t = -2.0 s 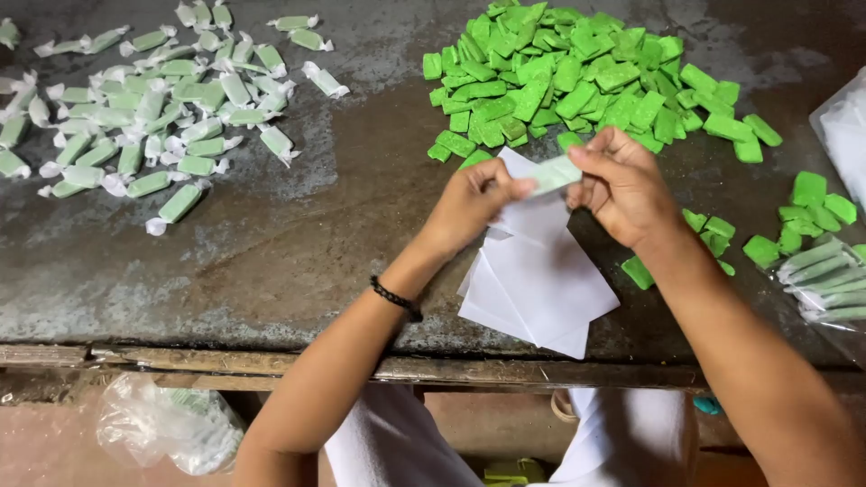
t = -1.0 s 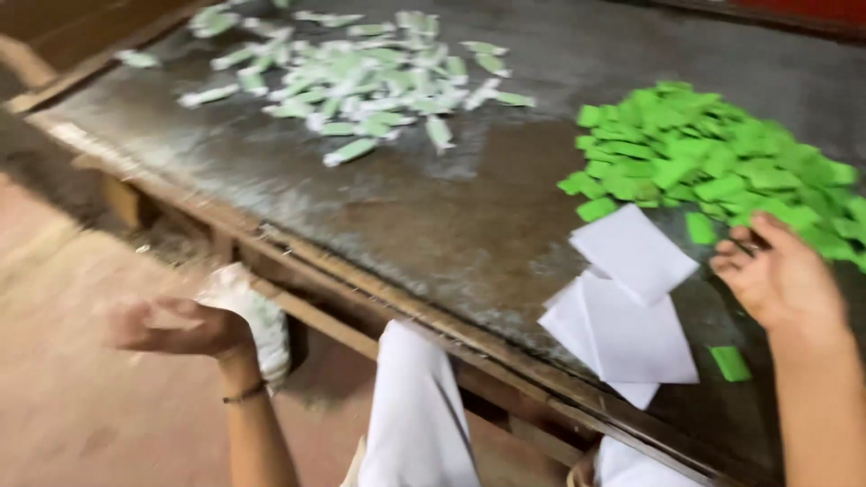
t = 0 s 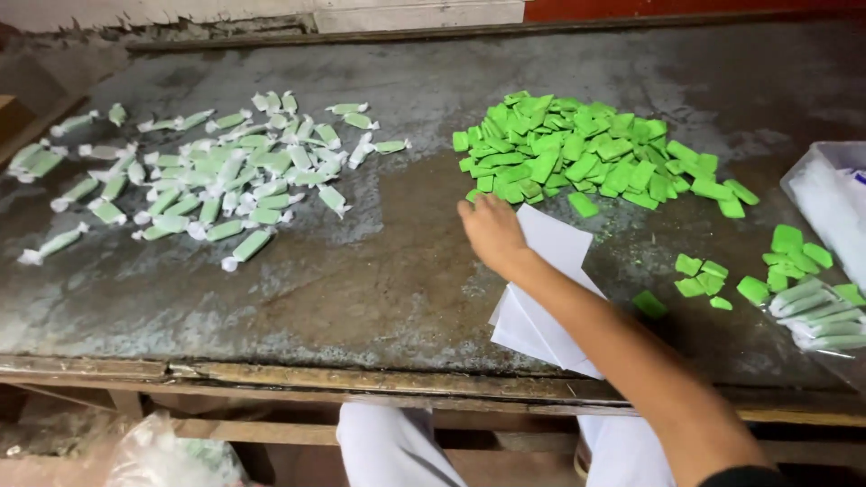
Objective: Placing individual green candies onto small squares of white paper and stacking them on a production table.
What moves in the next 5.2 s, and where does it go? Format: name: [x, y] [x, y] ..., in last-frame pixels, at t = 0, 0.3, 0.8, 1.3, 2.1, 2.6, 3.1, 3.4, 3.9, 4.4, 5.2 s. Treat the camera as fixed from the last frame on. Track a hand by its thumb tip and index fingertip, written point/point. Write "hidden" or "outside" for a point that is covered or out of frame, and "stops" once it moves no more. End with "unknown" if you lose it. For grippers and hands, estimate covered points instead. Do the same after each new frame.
green candy: [583, 204] [583, 204] [589, 194] [588, 226] [588, 195] [565, 226] [551, 215] [548, 216] [564, 212] [549, 219] [560, 214]
green candy: [472, 198] [484, 214] [517, 202] [517, 202] [517, 202] [517, 202] hidden hidden hidden hidden hidden
white paper square: hidden hidden [560, 241] [560, 241] [543, 218] [533, 215] [556, 205] [552, 211] [568, 206] [552, 202] [559, 209]
left hand: [237, 445]/[229, 444] [315, 367]/[318, 357] [521, 231]/[505, 231] [522, 239]/[512, 225] [515, 210]/[500, 189] [500, 195]/[499, 200] [545, 212]/[527, 185] [541, 206]/[526, 190] [520, 197]/[518, 165] [547, 203]/[525, 193] [554, 219]/[550, 192]
right hand: [470, 221]/[468, 214] [492, 218]/[489, 208] [587, 207]/[603, 199] [584, 239]/[590, 218] [580, 201]/[587, 188] [568, 229]/[565, 220] [559, 212]/[572, 181] [563, 217]/[567, 219] [580, 216]/[575, 204] [560, 220]/[573, 201] [584, 205]/[580, 206]

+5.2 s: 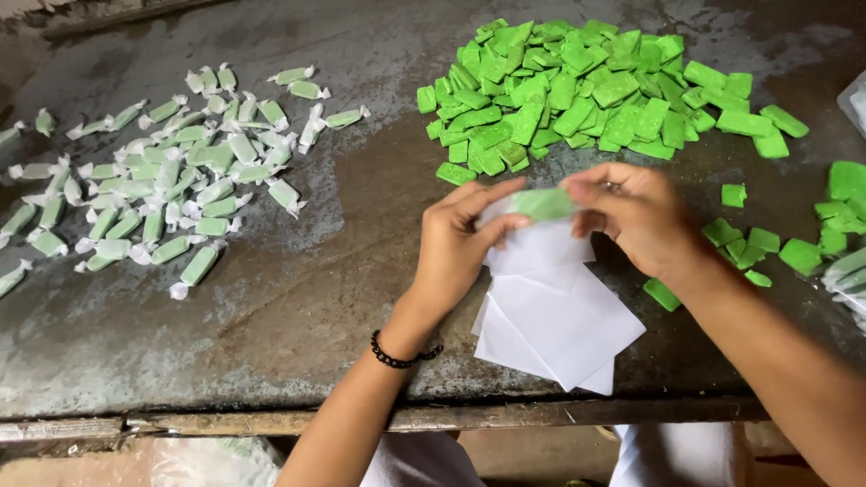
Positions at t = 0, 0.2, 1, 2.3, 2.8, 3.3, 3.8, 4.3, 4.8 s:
green candy: hidden hidden [460, 236] [531, 213] [524, 211] [530, 214] [511, 206] [527, 215] [541, 204]
white paper square: hidden [543, 241] [542, 231] [543, 196] [532, 206] [536, 200] [508, 189] [532, 212] [541, 201]
left hand: [531, 223]/[523, 187] [526, 210]/[520, 222] [467, 232]/[441, 220] [535, 219]/[485, 152] [513, 204]/[494, 185] [537, 231]/[530, 204] [509, 197]/[467, 154] [533, 230]/[527, 208] [517, 204]/[511, 236]
right hand: [572, 192]/[568, 190] [580, 185]/[584, 184] [564, 216]/[579, 197] [545, 200]/[569, 167] [530, 209]/[537, 213] [558, 211]/[554, 211] [553, 202]/[573, 179] [552, 223]/[560, 204] [574, 187]/[573, 188]

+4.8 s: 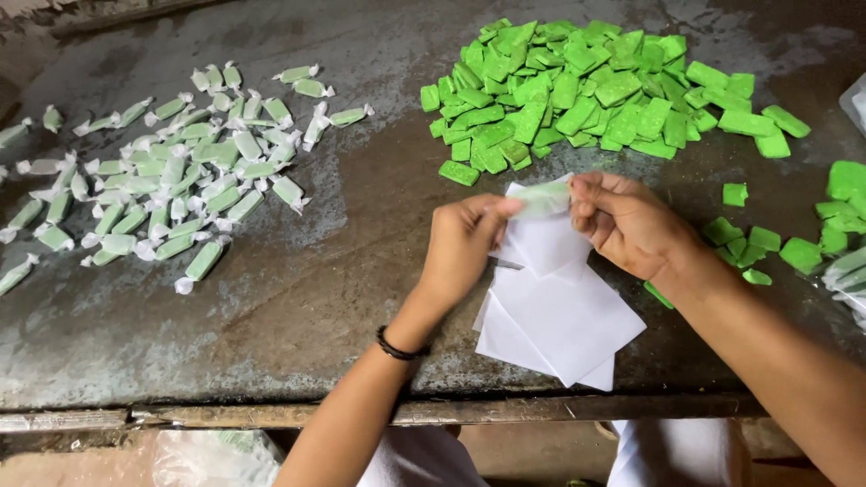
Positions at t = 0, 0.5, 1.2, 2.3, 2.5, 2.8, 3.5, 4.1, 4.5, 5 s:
green candy: [543, 199] [427, 77] hidden hidden hidden hidden hidden hidden hidden hidden
white paper square: [543, 198] [427, 73] hidden hidden hidden hidden hidden hidden hidden hidden
white paper square: hidden [542, 229] [531, 210] [529, 209] [531, 202] [532, 192] [536, 187] [523, 201] [507, 195] [505, 197]
left hand: [519, 201]/[512, 232] [436, 175]/[430, 152] [506, 215]/[462, 178] [490, 200]/[477, 185] [496, 199]/[482, 201] [493, 195]/[486, 200] [488, 201]/[484, 206] [504, 191]/[499, 183] [481, 192]/[494, 188] [486, 186]/[497, 185]
right hand: [575, 185]/[574, 186] [582, 175]/[583, 168] [570, 180]/[564, 182] [565, 194]/[577, 192] [560, 187]/[568, 197] [572, 184]/[582, 186] [586, 175]/[583, 178] [559, 183]/[567, 198] [636, 150]/[645, 129] [601, 195]/[597, 165]

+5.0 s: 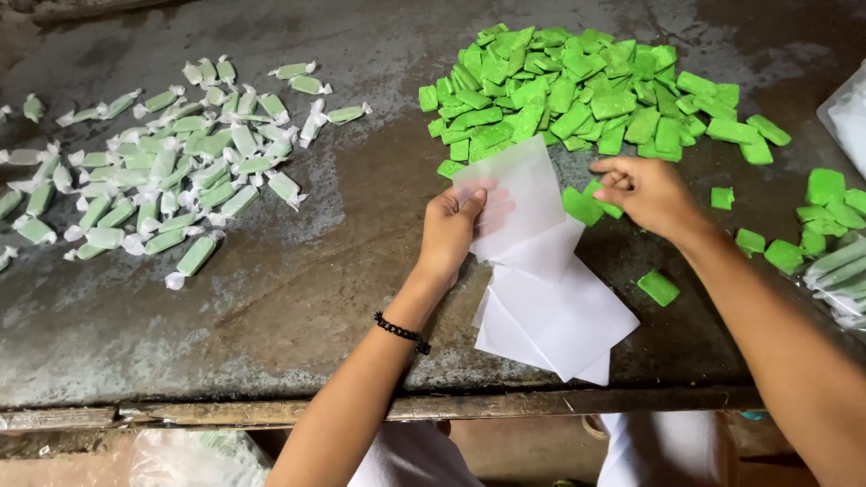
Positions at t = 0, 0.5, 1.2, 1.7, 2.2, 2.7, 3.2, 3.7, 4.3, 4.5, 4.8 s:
white paper square: [509, 198] [508, 197] [537, 198] [534, 200] [540, 201] [518, 181] [531, 196] [539, 202] [572, 233] [278, 28] [3, 128]
green candy: [604, 199] [629, 172] [537, 203] [534, 208] [539, 205] [528, 195] [527, 215] [539, 204] [572, 233] [278, 28] [3, 128]
white paper square: hidden hidden hidden hidden hidden hidden hidden hidden [563, 203] [563, 203] [536, 231]
left hand: [490, 186]/[500, 186] [488, 186]/[500, 186] [523, 194]/[514, 186] [525, 202]/[514, 190] [506, 189]/[508, 171] [521, 199]/[504, 197] [528, 204]/[504, 173] [531, 213]/[525, 189] [574, 259]/[549, 249] [436, 154]/[432, 152] [481, 215]/[465, 213]
right hand: [599, 198]/[595, 169] [615, 177]/[613, 155] [565, 188]/[575, 154] [555, 206]/[549, 195] [557, 200]/[560, 197] [566, 197]/[571, 165] [552, 209]/[559, 161] [570, 195]/[576, 193] [579, 206]/[588, 194] [592, 170]/[586, 169] [582, 229]/[592, 203]

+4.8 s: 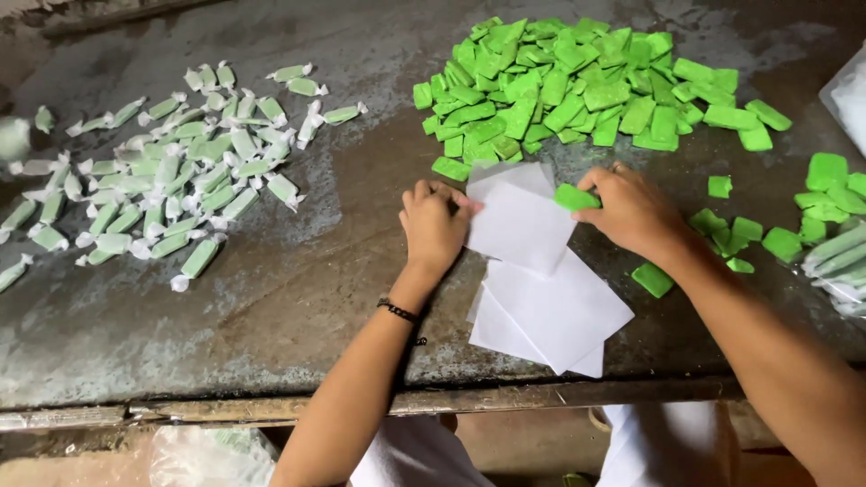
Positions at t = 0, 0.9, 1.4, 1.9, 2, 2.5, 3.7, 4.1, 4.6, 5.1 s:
green candy: [576, 199] [529, 193] [528, 193] [527, 193] [517, 191] [527, 206] [556, 201] [178, 45] hidden hidden
white paper square: [521, 223] [532, 188] [530, 191] [521, 181] [513, 177] [524, 185] [555, 203] [180, 43] hidden hidden
green candy: hidden hidden hidden hidden hidden hidden hidden hidden [599, 142] [520, 193]
left hand: [475, 210]/[460, 208] [508, 194]/[492, 170] [509, 191]/[492, 167] [520, 200]/[499, 195] [501, 186]/[479, 186] [520, 202]/[492, 158] [539, 227]/[523, 233] [445, 166]/[429, 147] [465, 194]/[457, 192] [500, 189]/[480, 166]
right hand: [577, 221]/[586, 194] [564, 177]/[557, 162] [548, 194]/[542, 187] [556, 181]/[550, 157] [546, 209]/[548, 163] [534, 210]/[550, 142] [566, 183]/[580, 180] [646, 129]/[659, 116] [615, 149]/[618, 132] [539, 190]/[544, 170]

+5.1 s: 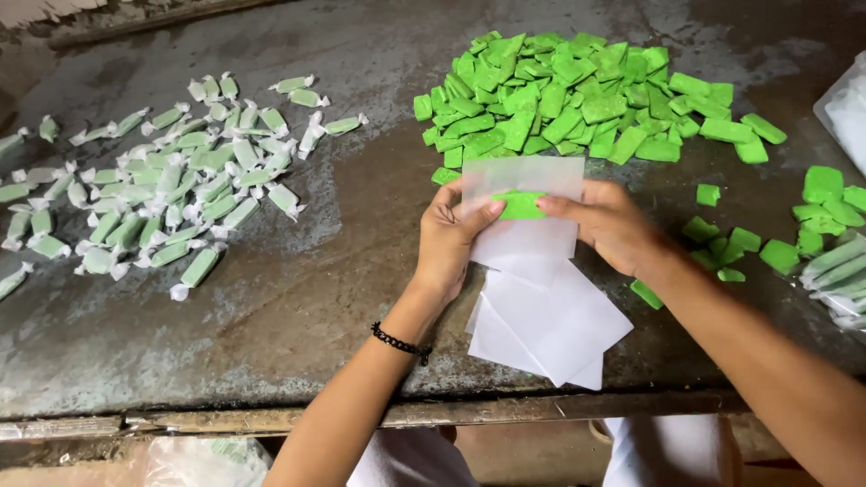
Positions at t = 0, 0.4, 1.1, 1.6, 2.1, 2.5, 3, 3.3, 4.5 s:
green candy: [520, 204] [532, 197] [530, 224] [530, 211] [544, 209] [327, 28] [201, 237] stops
white paper square: [522, 206] [533, 196] [529, 203] [533, 210] [544, 209] [326, 28] [201, 237] stops
green candy: hidden hidden hidden hidden hidden hidden [631, 172] [623, 175] [594, 183]
white paper square: [528, 264] [528, 264] [528, 264] [528, 264] [528, 264] [528, 264] [528, 264] [528, 264] [493, 240]
left hand: [500, 201]/[480, 179] [466, 195]/[449, 151] [527, 211]/[506, 174] [521, 220]/[518, 207] [520, 216]/[516, 244] [409, 166]/[399, 149] [470, 208]/[457, 214] [467, 210]/[458, 215] [445, 196]/[453, 202]
right hand: [538, 202]/[543, 183] [554, 194]/[552, 186] [537, 215]/[542, 147] [547, 214]/[546, 207] [560, 186]/[579, 179] [606, 160]/[599, 154] [618, 188]/[637, 161] [611, 199]/[628, 168] [603, 192]/[587, 168]

